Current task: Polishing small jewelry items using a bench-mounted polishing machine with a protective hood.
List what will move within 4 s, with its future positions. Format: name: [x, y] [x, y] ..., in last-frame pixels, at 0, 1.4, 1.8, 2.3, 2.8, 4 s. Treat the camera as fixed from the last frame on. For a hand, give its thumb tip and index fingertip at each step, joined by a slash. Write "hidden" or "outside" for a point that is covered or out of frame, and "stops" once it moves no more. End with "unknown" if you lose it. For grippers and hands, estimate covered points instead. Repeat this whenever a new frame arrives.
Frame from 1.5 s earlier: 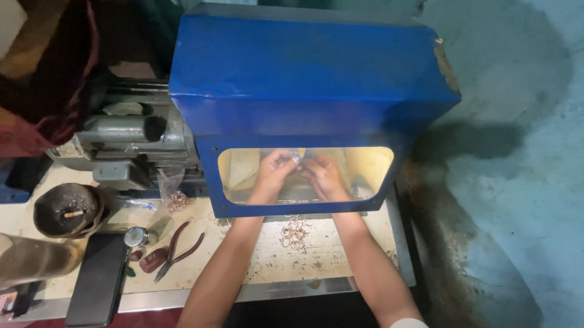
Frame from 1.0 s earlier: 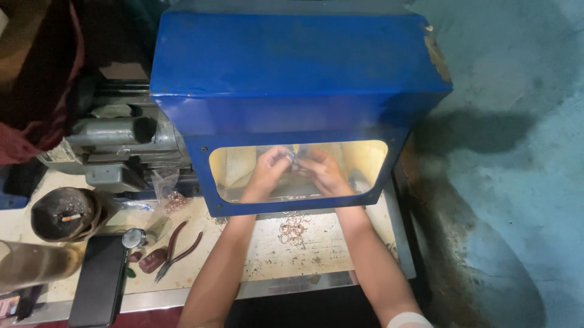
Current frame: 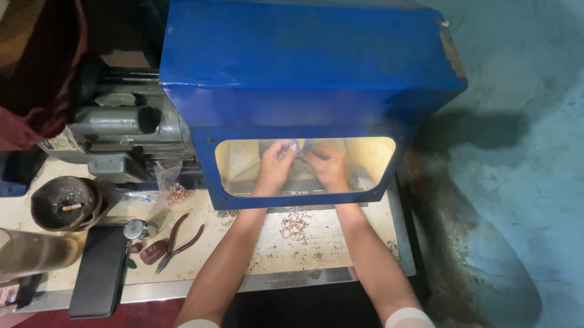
small metal ring: [298, 149] [298, 150] [300, 158] [297, 149] [297, 161] [296, 265]
left hand: [295, 147]/[296, 143] [298, 150]/[299, 147] [299, 160]/[296, 154] [294, 152]/[293, 147] [281, 146]/[280, 140] [277, 145]/[277, 148]
right hand: [300, 153]/[303, 154] [300, 152]/[302, 149] [301, 158]/[301, 155] [299, 153]/[300, 151] [296, 167]/[301, 168] [296, 265]/[292, 277]

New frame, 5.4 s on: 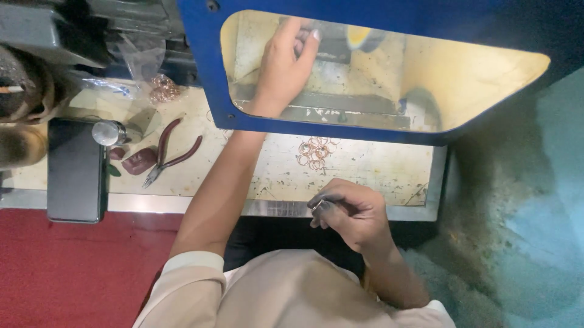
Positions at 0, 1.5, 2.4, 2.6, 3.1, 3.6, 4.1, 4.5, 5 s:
small metal ring: [318, 204] [316, 201] [338, 46] [342, 55] [345, 57] [345, 46] [346, 44] [342, 51] [349, 52]
left hand: [314, 35]/[311, 37] [315, 34]/[314, 34] [331, 52]/[335, 37] [335, 60]/[342, 48] [341, 66]/[343, 57] [339, 53]/[348, 41] [342, 49]/[348, 35] [335, 51]/[338, 40] [345, 50]/[347, 40]
right hand: [317, 205]/[310, 207] [315, 201]/[310, 200] [334, 54]/[339, 62] [339, 60]/[344, 60] [344, 59]/[348, 61] [346, 50]/[349, 55] [347, 48]/[348, 53] [344, 58]/[354, 48] [352, 57]/[352, 58]

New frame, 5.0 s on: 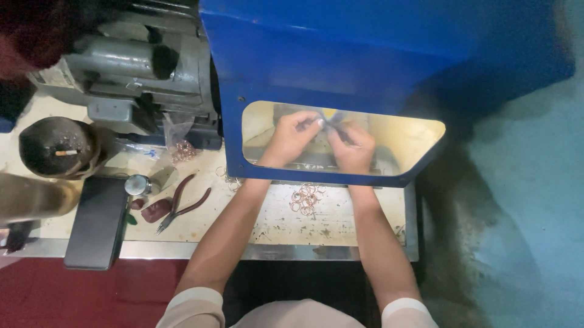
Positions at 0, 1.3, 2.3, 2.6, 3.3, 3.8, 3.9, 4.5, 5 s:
small clear plastic bag with blue mark: [141, 150] [141, 150] [141, 150] [141, 150] [141, 150] [141, 150] [141, 150] [141, 150] [115, 139]
left hand: [322, 122]/[323, 115] [320, 120]/[321, 115] [321, 122]/[320, 115] [324, 121]/[325, 116] [324, 124]/[329, 121] [321, 129]/[327, 125] [320, 129]/[323, 122] [182, 195]/[183, 183] [145, 167]/[145, 155]

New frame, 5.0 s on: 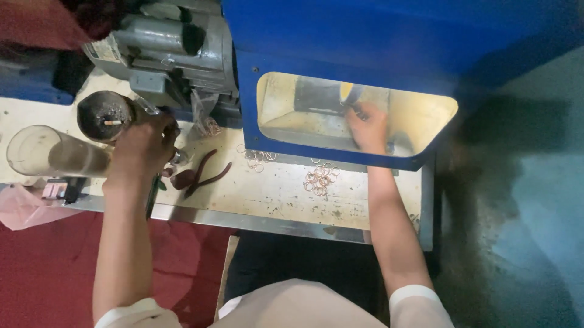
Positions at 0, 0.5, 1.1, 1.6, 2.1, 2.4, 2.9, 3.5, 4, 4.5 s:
small metal ring: [345, 106] [346, 106] [350, 107] [348, 106] [359, 201] [363, 195] [356, 205] stops
small clear plastic bag with blue mark: [151, 109] [190, 170] [225, 213] [244, 227] [261, 241] [276, 252] [275, 266] [294, 240] [297, 242] [129, 121]
small white paper tag: hidden [253, 195] [253, 195] [277, 206] [275, 200] [284, 209] [311, 241] [315, 240] [308, 244] hidden
left hand: [174, 137]/[175, 126] [214, 200]/[218, 188] [243, 208]/[236, 205] [273, 217]/[275, 208] [271, 196]/[279, 197] [275, 205]/[281, 212] [306, 238]/[310, 240] [317, 272]/[307, 206] [320, 268]/[308, 208] [143, 118]/[139, 125]
right hand: [348, 109]/[351, 105] [348, 107]/[352, 105] [347, 103]/[349, 105] [347, 106]/[348, 107] [356, 202]/[359, 203] [360, 197]/[366, 206] [314, 232]/[315, 240] [323, 231]/[322, 239] [315, 238]/[314, 251] [351, 218]/[344, 230]

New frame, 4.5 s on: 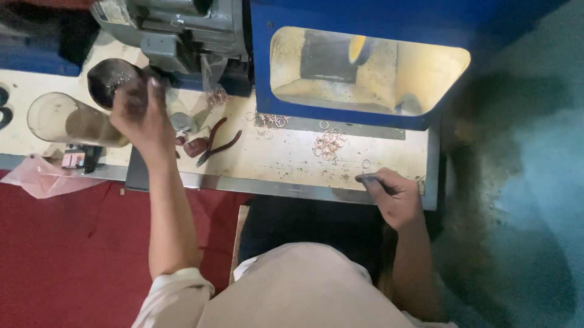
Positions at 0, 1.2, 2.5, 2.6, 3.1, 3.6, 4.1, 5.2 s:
small metal ring: [366, 164] [366, 164] [358, 72] [356, 64] [355, 66] [354, 84] [354, 72] [355, 67]
small clear plastic bag with blue mark: [146, 84] [179, 89] stops
left hand: [159, 81]/[156, 88] [120, 70]/[101, 60] [348, 81]/[349, 70] [345, 72]/[345, 65] [350, 68]/[351, 63] [332, 64]/[331, 57] [335, 61]/[328, 56] [351, 74]/[349, 61]
right hand: [364, 176]/[357, 187] [384, 177]/[384, 171] [353, 75]/[351, 82] [347, 72]/[346, 80] [356, 72]/[356, 79] [338, 97]/[348, 90] [345, 78]/[355, 73] [348, 77]/[353, 76]

